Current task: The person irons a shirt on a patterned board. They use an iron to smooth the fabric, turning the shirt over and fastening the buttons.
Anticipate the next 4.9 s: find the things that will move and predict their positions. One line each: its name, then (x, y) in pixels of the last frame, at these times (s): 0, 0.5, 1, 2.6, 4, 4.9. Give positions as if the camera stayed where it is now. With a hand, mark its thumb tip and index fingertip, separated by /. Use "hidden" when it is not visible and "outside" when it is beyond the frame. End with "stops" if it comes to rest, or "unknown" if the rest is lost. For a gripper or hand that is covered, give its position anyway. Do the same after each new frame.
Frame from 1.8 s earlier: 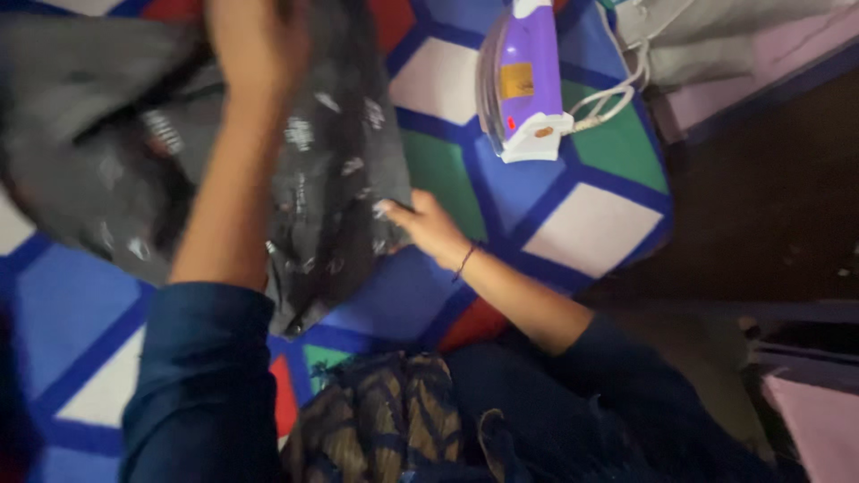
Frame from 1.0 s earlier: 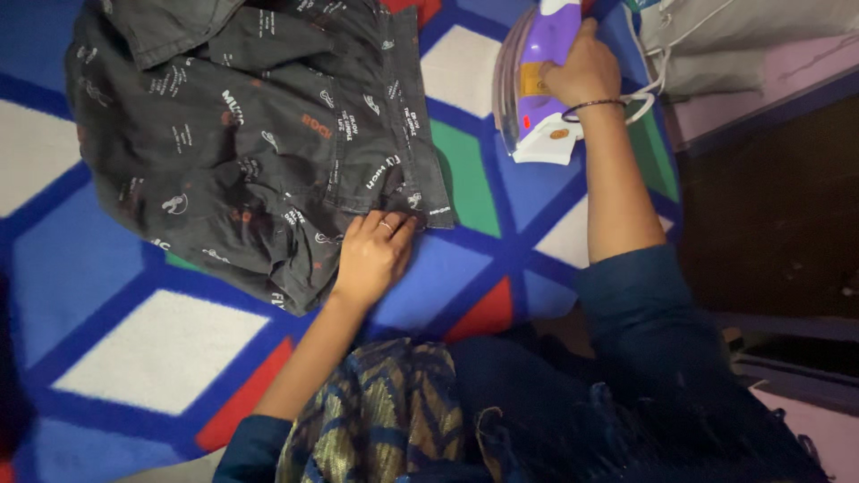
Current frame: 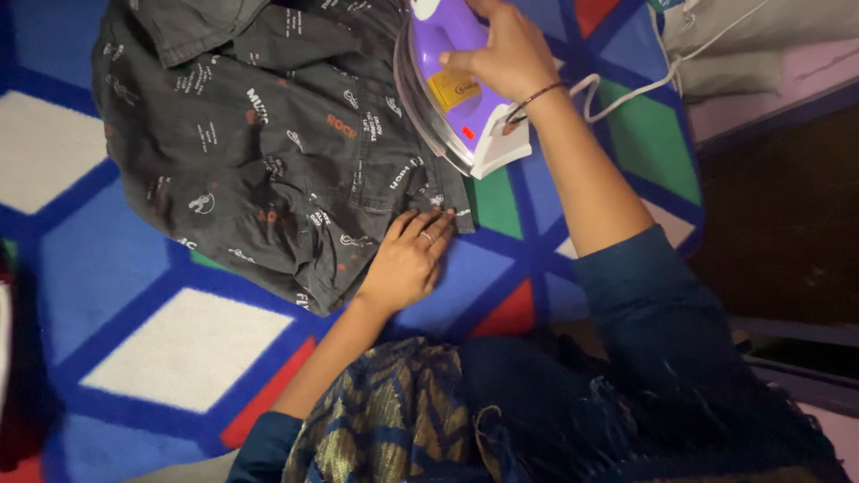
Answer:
purple and white iron: (454, 83) (443, 76) hidden (437, 36) hidden (459, 152)
left hand: (436, 263)/(450, 224) (445, 271)/(455, 237) (450, 271)/(464, 233) (428, 237)/(413, 215) (432, 249)/(393, 175) (376, 190)/(344, 153)

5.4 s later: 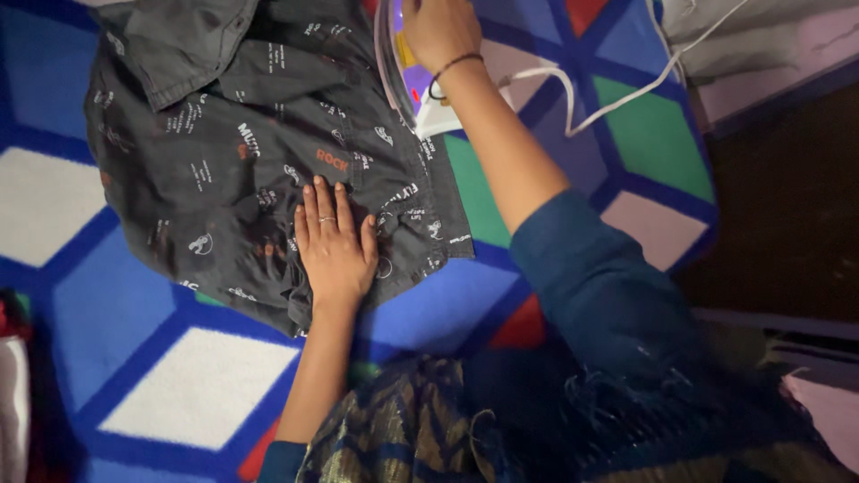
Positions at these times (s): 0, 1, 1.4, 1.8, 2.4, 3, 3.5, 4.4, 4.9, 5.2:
purple and white iron: (413, 51) (443, 167) (414, 51) (413, 60) (448, 181) (407, 44) (422, 97) (418, 83) (413, 48) (429, 138)
right hand: outside/(422, 3) (447, 149)/(453, 85) (406, 5)/(422, 0) (411, 46)/(418, 7) (457, 181)/(458, 90) (405, 13)/outside (428, 81)/(433, 10) (421, 67)/outside (411, 33)/(422, 8) (445, 132)/(440, 37)

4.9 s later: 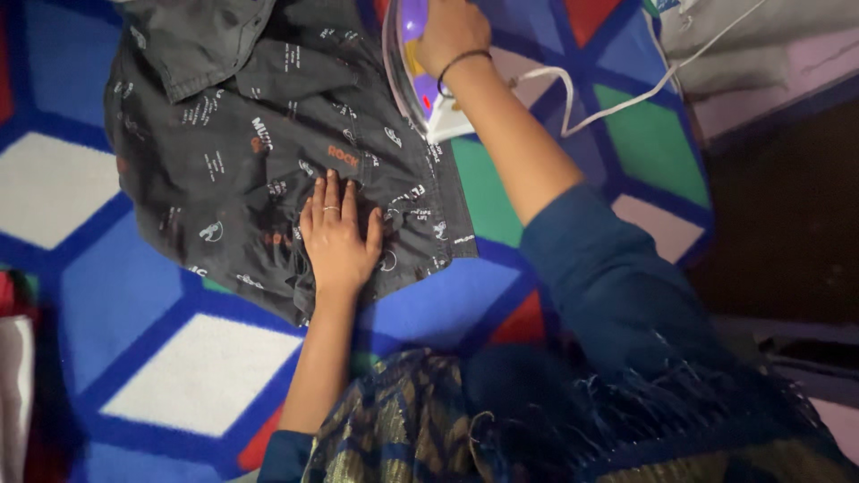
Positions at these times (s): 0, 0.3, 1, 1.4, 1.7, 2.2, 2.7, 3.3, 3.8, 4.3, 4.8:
dark grey printed shirt: (286, 158) (286, 158) (286, 158) (287, 161) (291, 173) (288, 170) (294, 185) (436, 185) (293, 174) (301, 168) (334, 213)
purple and white iron: (421, 54) (434, 137) (559, 148) (582, 115) (594, 117) stops
left hand: (375, 211)/(347, 182) (376, 214)/(348, 185) (381, 220)/(351, 188) (397, 242)/(392, 218) (409, 258)/(408, 235) (346, 296)/(333, 272) (371, 298)/(368, 285) (203, 324)/(196, 313) (195, 278)/(177, 263) (338, 312)/(323, 277) (227, 358)/(228, 355)
right hand: (421, 38)/(433, 16) (451, 132)/(450, 42) (575, 150)/(582, 68) (583, 105)/(609, 37) (435, 141)/(458, 119) (404, 166)/(428, 127) (467, 150)/(454, 147) (589, 4)/outside (389, 105)/(385, 73) (452, 135)/(436, 107) (521, 232)/(511, 226)

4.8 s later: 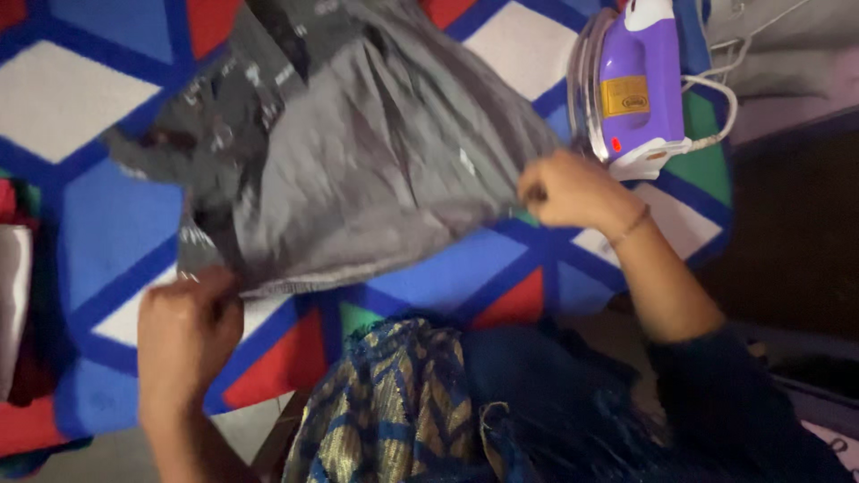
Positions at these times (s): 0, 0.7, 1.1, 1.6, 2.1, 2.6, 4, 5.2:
dark grey printed shirt: (342, 154) (350, 176) (344, 184) (346, 176) (347, 169) (335, 124) (334, 126) (321, 137)
left hand: (219, 288)/(220, 286) (367, 284)/(357, 256) (345, 253)/(340, 236) (124, 129)/(121, 113) (203, 122)/(183, 92) (209, 82)/(172, 32) (351, 175)/(337, 146) (317, 108)/(308, 87)
right hand: (533, 198)/(523, 191) (520, 147)/(534, 129) (514, 117)/(525, 67) (451, 47)/(467, 41) (447, 20)/(468, 17) (438, 14)/outside (459, 6)/outside (386, 71)/(400, 68)

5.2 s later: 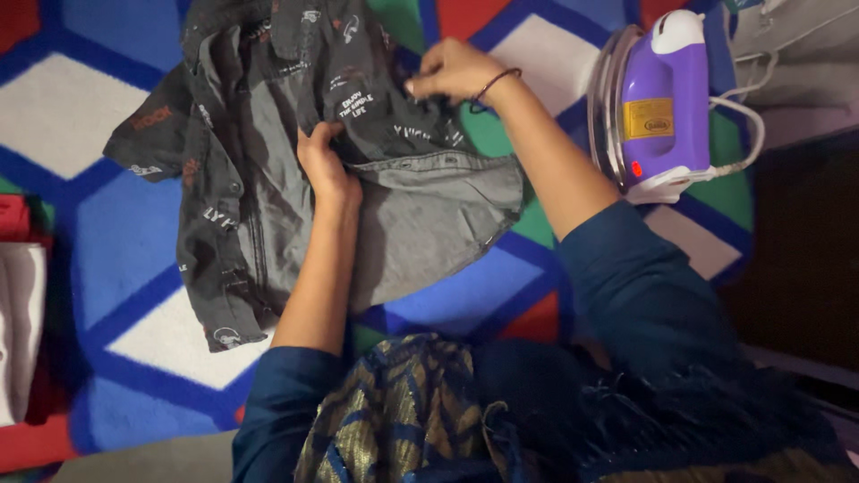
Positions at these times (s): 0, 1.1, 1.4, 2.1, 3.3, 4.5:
dark grey printed shirt: (336, 154) (322, 148) (356, 147) (362, 166) (351, 174) (353, 168)
left hand: (332, 125)/(324, 103) (454, 7)/(454, 6) unknown
right hand: (404, 89)/(418, 84) (471, 106)/(474, 89) (511, 133)/(515, 122) (620, 166)/(634, 152) (489, 220)/(472, 183) (671, 102)/(688, 91)

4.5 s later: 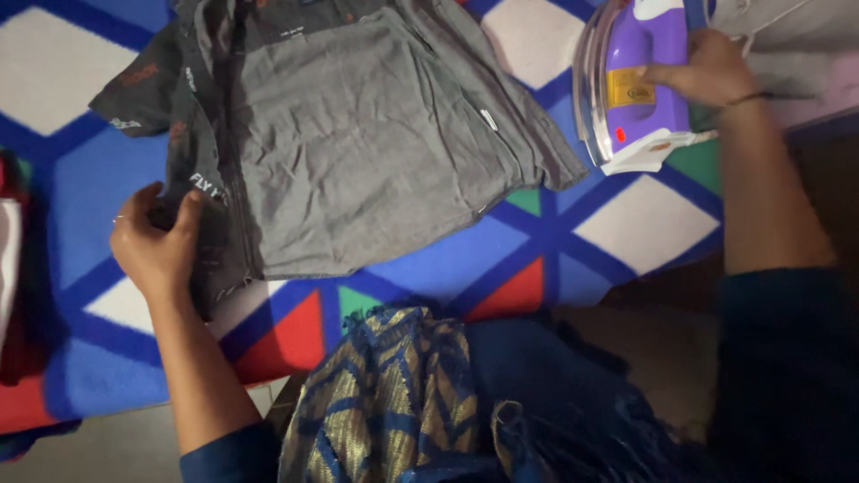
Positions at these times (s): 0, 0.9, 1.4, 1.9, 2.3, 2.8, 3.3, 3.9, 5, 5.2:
dark grey printed shirt: (342, 134) (324, 131) (324, 136) (317, 136) (333, 133) (336, 134) (341, 141) (342, 133) (329, 128) (335, 132)
purple and white iron: (634, 83) (481, 142) (412, 85) (385, 69) (451, 152) (394, 94) (336, 95) (348, 140) (346, 189) (351, 202)
left hand: (191, 200)/(157, 192) (367, 259)/(374, 226) (390, 284)/(395, 266) (435, 250)/(442, 235) (381, 231)/(373, 226) (176, 133)/(163, 151) (153, 133)/(154, 145) (149, 134)/(151, 144) (163, 247)/(160, 252) (166, 250)/(164, 257)
right hand: (653, 68)/(668, 60) (504, 138)/(487, 107) (399, 59)/(427, 31) (373, 30)/(394, 30) (453, 139)/(480, 101) (389, 75)/(417, 36) (325, 84)/(323, 29) (366, 137)/(339, 87) (359, 188)/(332, 144) (362, 199)/(331, 158)

